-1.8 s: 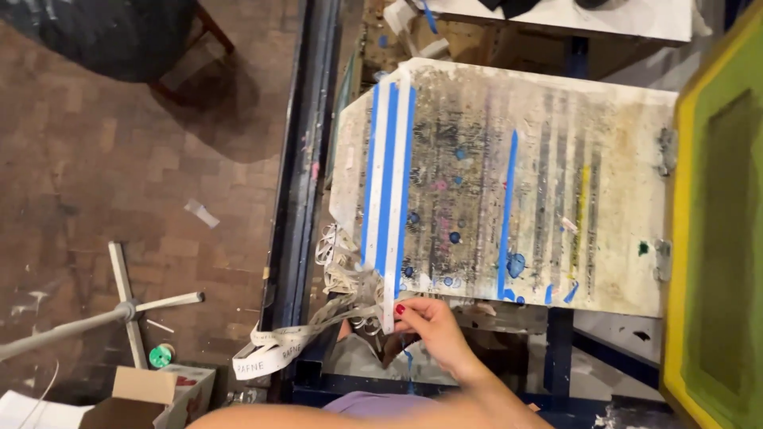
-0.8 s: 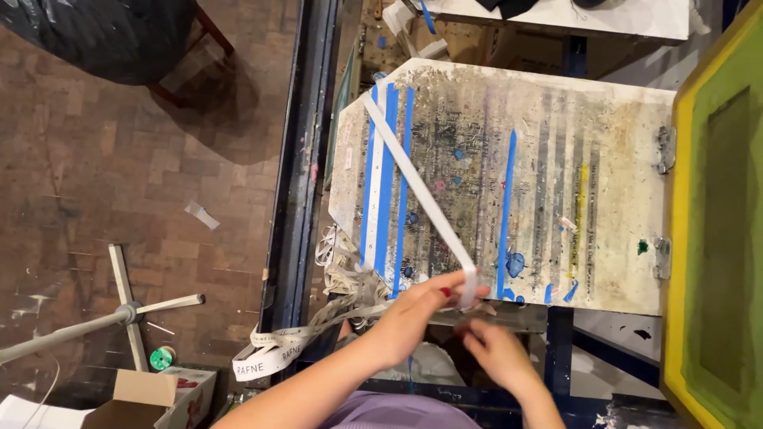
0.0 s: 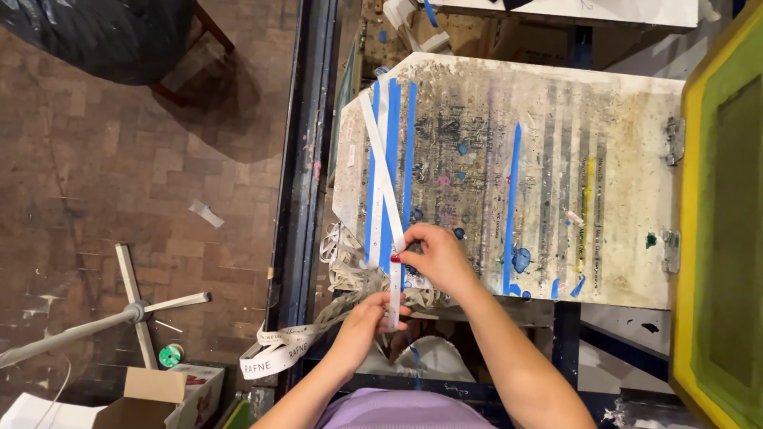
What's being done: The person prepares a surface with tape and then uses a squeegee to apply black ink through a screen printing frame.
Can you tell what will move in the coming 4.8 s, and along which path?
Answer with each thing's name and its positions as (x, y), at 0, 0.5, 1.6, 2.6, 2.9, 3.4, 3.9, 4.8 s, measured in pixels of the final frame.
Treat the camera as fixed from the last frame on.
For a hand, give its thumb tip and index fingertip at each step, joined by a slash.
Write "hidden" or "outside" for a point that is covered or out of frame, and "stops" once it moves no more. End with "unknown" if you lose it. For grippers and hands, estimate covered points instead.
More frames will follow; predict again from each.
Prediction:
white fabric ribbon: (389, 200) (387, 199) (384, 196) (404, 173) (405, 172) (405, 170) (404, 181) (403, 179)
left hand: (377, 305)/(403, 298) (377, 308)/(400, 304) (370, 269)/(374, 242) (408, 74)/(407, 2) (413, 75)/(408, 3) (413, 75)/(403, 54) (429, 108)/(406, 91) (413, 134)/(409, 71)
right hand: (396, 255)/(400, 253) (396, 257)/(400, 255) (396, 264)/(402, 254) (400, 262)/(412, 209) (400, 263)/(408, 215) (398, 262)/(398, 215) (400, 264)/(399, 216) (400, 311)/(398, 272)

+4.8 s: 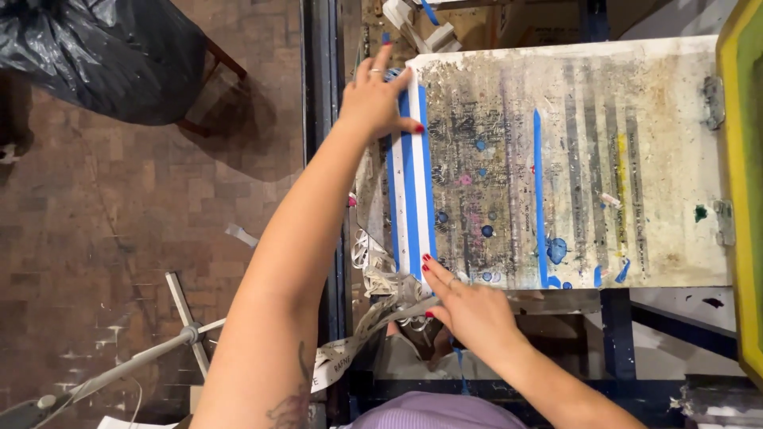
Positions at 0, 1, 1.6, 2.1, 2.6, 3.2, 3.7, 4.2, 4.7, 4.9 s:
white fabric ribbon: (399, 191) (381, 150) (389, 207) (388, 228) (386, 227) (386, 226) (393, 183) (399, 168) stops
left hand: (425, 132)/(413, 68) (307, 11)/(289, 8) (388, 321)/(403, 297) (394, 325)/(407, 297) (395, 325)/(409, 298) (391, 317)/(382, 267) (385, 116)/(380, 76) (399, 85)/(376, 24) (396, 86)/(381, 27) (394, 85)/(383, 67)
right hand: (433, 310)/(427, 272) (372, 133)/(375, 135) (395, 248)/(400, 244) (398, 254)/(405, 247) (400, 253)/(404, 247) (397, 253)/(404, 245) (402, 249)/(409, 195) (406, 252)/(409, 193) (407, 254)/(402, 197) (408, 252)/(403, 197)

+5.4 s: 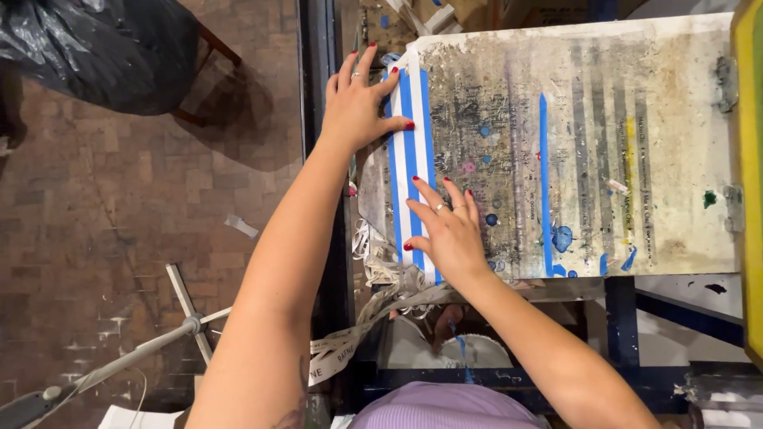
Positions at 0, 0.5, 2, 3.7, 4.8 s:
yellow-green screen printing frame: (751, 167) (751, 167) (531, 175) (496, 235) (516, 210)
metal-handled squeegee: (727, 393) (727, 393) hidden outside (401, 168)
left hand: (412, 125)/(398, 75) (414, 137)/(399, 73) (232, 318)/(227, 300) (306, 265)/(302, 233) (389, 188)/(382, 173)
right hand: (412, 243)/(409, 205) (410, 245)/(406, 195) (598, 358)/(522, 378) outside (408, 189)/(427, 162)

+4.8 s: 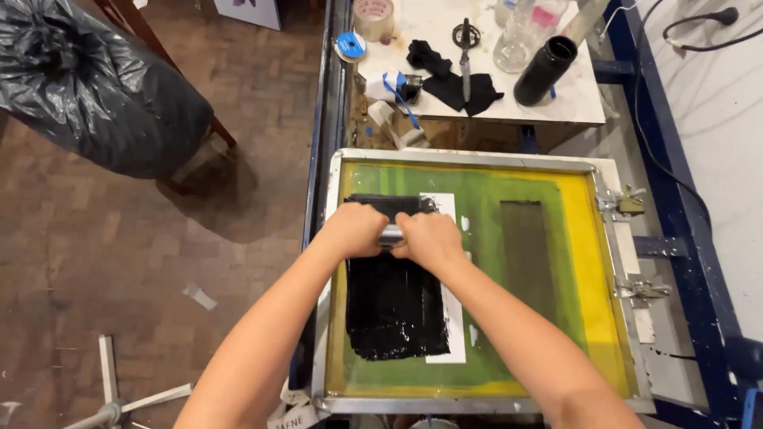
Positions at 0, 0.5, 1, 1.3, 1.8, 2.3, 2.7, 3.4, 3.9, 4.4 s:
yellow-green screen printing frame: (477, 280) (477, 280) (477, 280) (477, 280) (477, 280) (477, 280) (462, 275) (460, 272) (468, 279) (468, 283)
metal-handled squeegee: (391, 235) (399, 317) (400, 214) (389, 180) (383, 262) (404, 329) (393, 209) (396, 186) (398, 257) (418, 381)
left hand: (379, 251)/(374, 239) (386, 330)/(381, 311) (381, 227)/(381, 211) (376, 196)/(372, 182) (372, 281)/(366, 267) (401, 371)/(391, 345) (358, 428)/(358, 398) outside/(369, 406) outside/(365, 409) outside/(367, 406)
right hand: (393, 254)/(410, 234) (401, 330)/(420, 310) (405, 232)/(416, 208) (395, 201)/(399, 175) (394, 279)/(395, 254) (416, 337)/(428, 313) (411, 217)/(424, 201) (400, 198)/(426, 181) (405, 269)/(433, 253) (446, 348)/(442, 355)

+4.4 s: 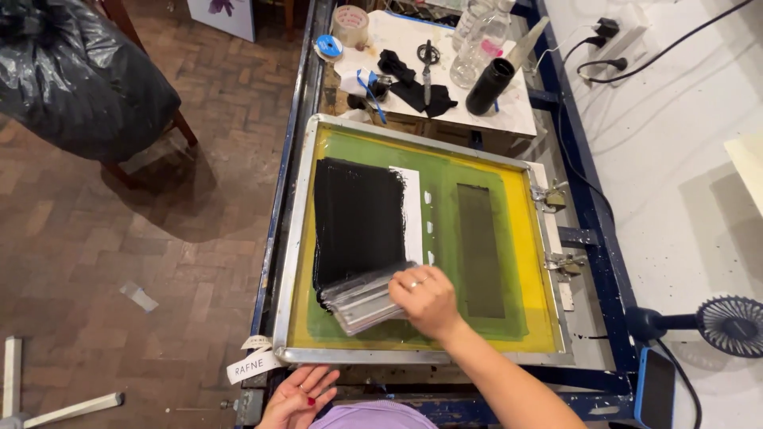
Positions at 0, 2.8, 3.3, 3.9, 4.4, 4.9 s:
white fabric ribbon: hidden (365, 219) (364, 220) (384, 216) (374, 227) (355, 232)
yellow-green screen printing frame: (417, 244) (553, 190) stops
metal-handled squeegee: (372, 298) (560, 346) stops
right hand: (396, 280)/(393, 286) (373, 341)/(375, 319) (368, 307)/(358, 312) (414, 303)/(409, 298) (421, 298)/(406, 296) (362, 266)/(364, 263)

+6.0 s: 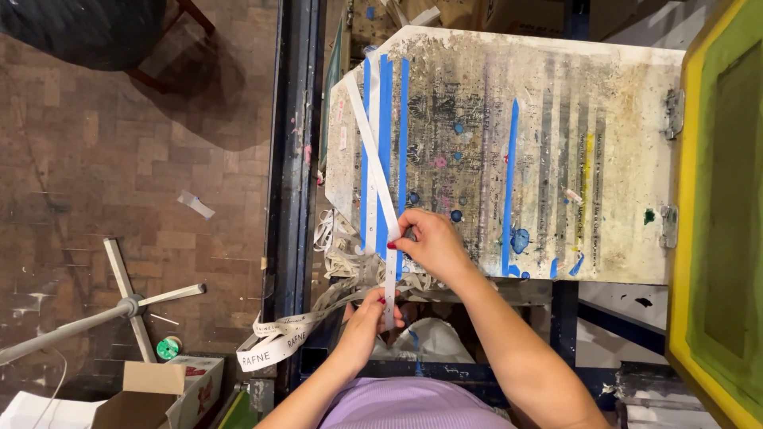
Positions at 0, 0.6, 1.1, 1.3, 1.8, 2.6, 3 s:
white fabric ribbon: (378, 179) (380, 176) (403, 160) stops
left hand: (376, 303)/(398, 296) (370, 248)/(369, 224) (430, 46)/(437, 8) (412, 53)/(415, 7) (411, 55)/(410, 22) (416, 89)/(402, 60) (413, 90)/(395, 43)
right hand: (391, 243)/(401, 241) (395, 248)/(400, 238) (395, 244)/(412, 186) (399, 244)/(413, 184) (398, 245)/(402, 192) (398, 247)/(395, 193) (398, 280)/(399, 244)

